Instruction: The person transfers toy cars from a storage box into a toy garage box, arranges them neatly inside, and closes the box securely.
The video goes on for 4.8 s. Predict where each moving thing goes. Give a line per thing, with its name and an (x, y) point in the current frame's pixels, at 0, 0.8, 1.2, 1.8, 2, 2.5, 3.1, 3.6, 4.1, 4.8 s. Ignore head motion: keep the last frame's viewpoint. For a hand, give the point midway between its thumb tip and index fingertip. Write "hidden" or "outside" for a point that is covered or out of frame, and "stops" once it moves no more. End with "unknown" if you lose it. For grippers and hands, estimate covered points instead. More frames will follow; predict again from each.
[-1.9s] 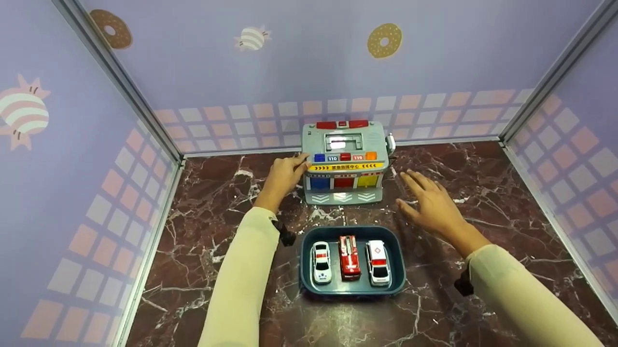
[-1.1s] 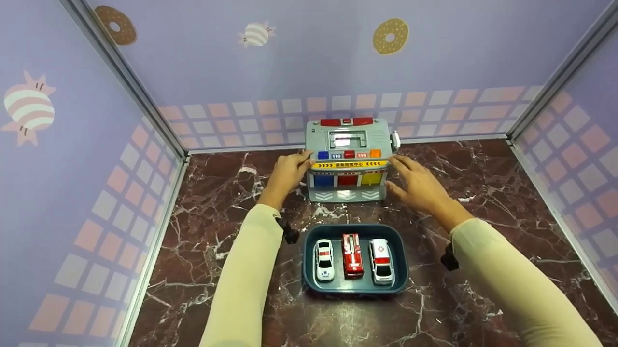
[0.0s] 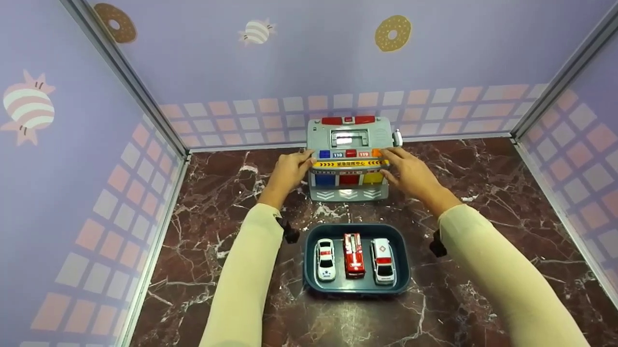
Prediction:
right hand: (377, 157) (376, 155) (376, 155) (377, 155) (377, 155) (377, 154) (378, 155) (378, 159) (379, 170) (384, 194)

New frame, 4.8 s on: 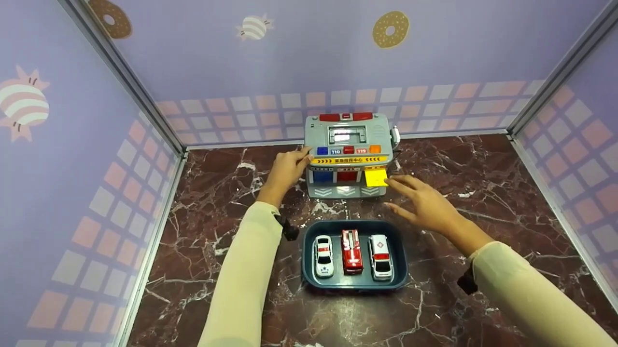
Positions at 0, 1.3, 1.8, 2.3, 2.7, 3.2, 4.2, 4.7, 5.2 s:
white toy ambulance: (380, 257) (380, 257) (380, 257) (381, 258) (381, 258) (379, 258) (381, 246) (384, 236) (389, 224)
right hand: (382, 190) (371, 244) (372, 256) (369, 259) (368, 259) (368, 260) (368, 248) (371, 239) (376, 227)

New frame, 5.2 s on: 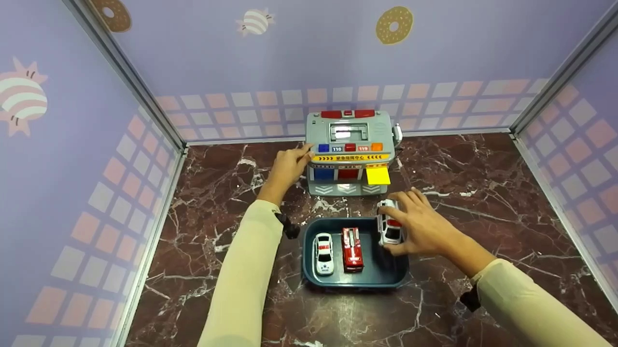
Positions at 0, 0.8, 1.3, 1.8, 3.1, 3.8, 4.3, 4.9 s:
white toy ambulance: (390, 223) (399, 211) (403, 205) (408, 203) (390, 201) (379, 199) stops
right hand: (377, 225) (386, 213) (390, 208) (395, 203) (378, 199) (368, 199) stops

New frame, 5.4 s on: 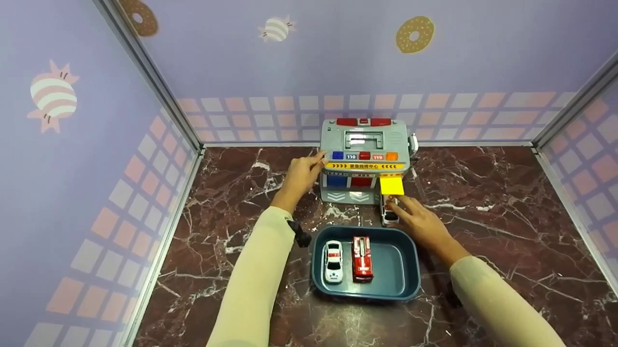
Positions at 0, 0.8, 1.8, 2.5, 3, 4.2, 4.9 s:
right hand: (385, 210) (384, 212) (384, 209) (386, 202) (387, 198) (382, 188) (381, 191)

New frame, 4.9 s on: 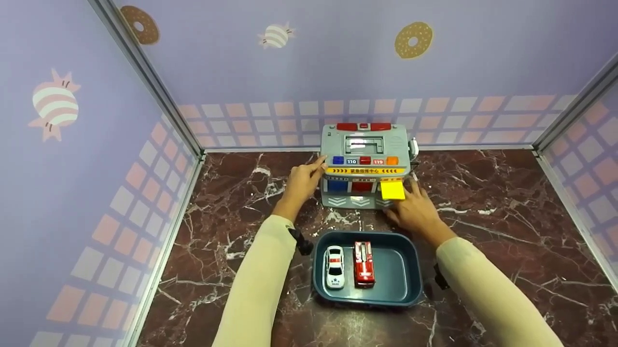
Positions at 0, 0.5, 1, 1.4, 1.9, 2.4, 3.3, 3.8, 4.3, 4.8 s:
right hand: (382, 195) (385, 207) (393, 210) (401, 205) (395, 187) (386, 179) (380, 177) (381, 174) stops

